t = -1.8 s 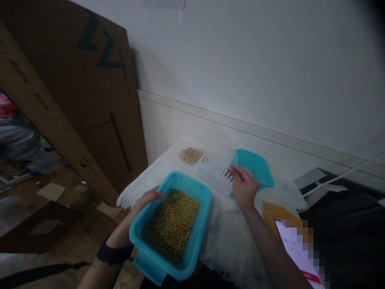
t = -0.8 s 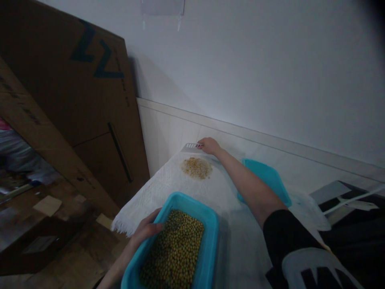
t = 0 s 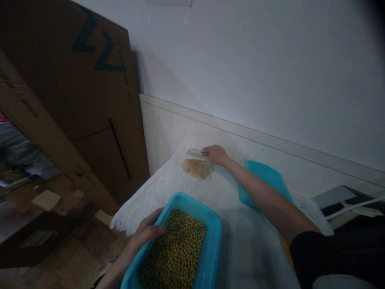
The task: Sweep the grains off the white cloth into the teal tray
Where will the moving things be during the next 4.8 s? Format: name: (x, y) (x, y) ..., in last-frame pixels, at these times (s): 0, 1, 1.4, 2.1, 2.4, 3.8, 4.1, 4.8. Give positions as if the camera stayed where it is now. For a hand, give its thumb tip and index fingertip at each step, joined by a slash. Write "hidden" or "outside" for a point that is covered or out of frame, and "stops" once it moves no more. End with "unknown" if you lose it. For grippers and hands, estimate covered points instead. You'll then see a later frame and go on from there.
white slotted plastic scraper: (197, 153) (194, 162) (213, 152) (206, 165) (206, 171) (193, 172) (196, 180) (187, 156)
pile of yellow grains: (198, 169) (195, 170) (197, 169) (196, 169) (197, 172) (195, 182) (190, 184) (188, 191)
right hand: (204, 153)/(203, 154) (202, 164)/(200, 164) (218, 152)/(217, 152) (214, 168)/(213, 167) (216, 176)/(214, 174) (202, 177)/(200, 175) (206, 186)/(202, 183) (192, 153)/(189, 153)

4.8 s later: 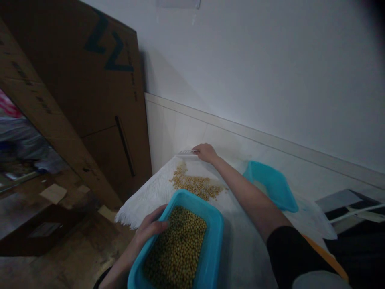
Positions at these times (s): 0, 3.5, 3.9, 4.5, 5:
teal tray of soybeans: (177, 244) hidden hidden outside outside
white slotted plastic scraper: (190, 155) (206, 185) (203, 187) (218, 195) (209, 208)
right hand: (195, 152)/(192, 152) (211, 183)/(209, 177) (210, 190)/(211, 189) (225, 198)/(230, 201) (216, 211)/(220, 210)

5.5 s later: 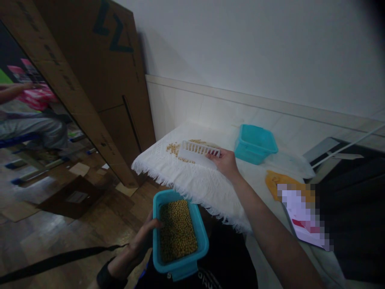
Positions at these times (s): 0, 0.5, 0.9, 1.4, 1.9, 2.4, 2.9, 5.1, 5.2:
teal tray of soybeans: (178, 231) (176, 221) (173, 216) (172, 214) (171, 213) (168, 208) (169, 207) (167, 208) hidden
white slotted plastic scraper: (199, 153) (197, 154) (205, 157) (212, 158) (205, 158) (197, 162) (198, 158) (196, 149) (195, 151)
pile of yellow grains: (180, 151) (180, 151) (180, 151) (180, 151) (180, 151) (178, 150) (171, 148) (178, 151) (177, 151)
right hand: (202, 153)/(207, 154) (203, 154)/(206, 155) (211, 153)/(216, 156) (217, 152)/(223, 153) (210, 154)/(215, 155) (202, 161)/(206, 158) (203, 157)/(206, 157) (202, 146)/(205, 150) (200, 149)/(203, 150)

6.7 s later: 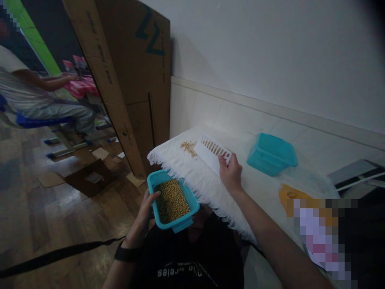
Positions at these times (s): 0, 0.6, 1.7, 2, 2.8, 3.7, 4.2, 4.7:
teal tray of soybeans: (172, 200) (164, 199) (168, 191) stops
white slotted plastic scraper: (212, 155) (210, 157) (195, 165) (213, 155) (204, 157) (205, 152) (205, 151) (201, 154)
pile of yellow grains: (190, 149) (188, 148) (207, 150) (190, 148) (211, 148) (191, 148) (188, 148) (213, 148)
left hand: (159, 191)/(159, 186) (151, 188)/(152, 185) (157, 182)/(152, 179) (158, 184)/(152, 179) stops
right hand: (219, 155)/(223, 159) (218, 158)/(223, 162) (206, 164)/(208, 168) (221, 155)/(225, 161) (212, 158)/(216, 162) (212, 154)/(215, 158) (213, 154)/(216, 158) (209, 156)/(213, 161)

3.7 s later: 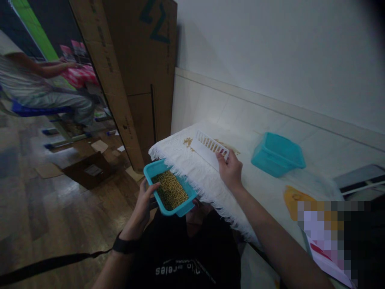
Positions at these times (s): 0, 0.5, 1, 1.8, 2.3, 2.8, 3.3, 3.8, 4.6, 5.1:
teal tray of soybeans: (170, 189) (171, 190) (171, 189) (166, 185) (165, 181) (164, 183) (165, 187) (163, 187) stops
white slotted plastic scraper: (209, 149) (210, 148) (206, 151) (201, 155) (197, 159) (203, 142) (197, 140) (198, 141) (190, 147) (186, 154)
pile of yellow grains: (196, 144) (192, 144) (218, 145) (214, 147) (220, 143) stops
left hand: (160, 182)/(153, 175) (161, 183)/(153, 176) (160, 183)/(152, 177) (156, 180)/(148, 174) (156, 175)/(148, 171) (154, 175)/(148, 171) (154, 180)/(146, 175) stops
right hand: (217, 152)/(220, 156) (218, 151)/(220, 156) (214, 154)/(217, 159) (210, 157)/(212, 161) (207, 158)/(208, 161) (211, 142)/(215, 149) (205, 140)/(209, 147) (206, 141)/(209, 147) (198, 147)/(201, 151) (195, 150)/(197, 151)

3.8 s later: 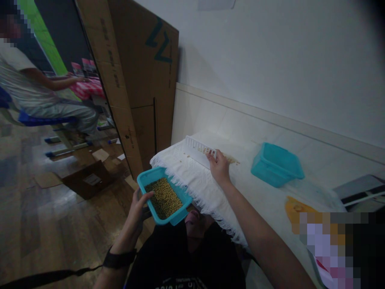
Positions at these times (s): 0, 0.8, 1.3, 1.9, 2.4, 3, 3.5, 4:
teal tray of soybeans: (164, 197) (163, 196) (163, 196) (164, 197) (168, 198) (170, 200) (170, 201) (174, 204)
white slotted plastic scraper: (199, 152) (191, 157) (187, 164) (198, 152) (219, 158) (254, 157) (238, 156) (228, 156)
pile of yellow grains: (223, 157) (223, 157) (223, 157) (223, 157) (223, 157) (223, 157) (223, 157) (217, 152)
left hand: (154, 190)/(145, 185) (152, 190)/(145, 185) (153, 190)/(145, 186) (156, 191)/(146, 186) (159, 192)/(149, 186) (162, 193)/(152, 187) (162, 194)/(152, 187) (166, 195)/(156, 189)
right hand: (207, 152)/(210, 157) (199, 158)/(202, 162) (196, 161)/(198, 161) (203, 151)/(206, 152) (225, 157)/(230, 160) (254, 160)/(255, 159) (238, 158)/(236, 157) (229, 159)/(229, 158)

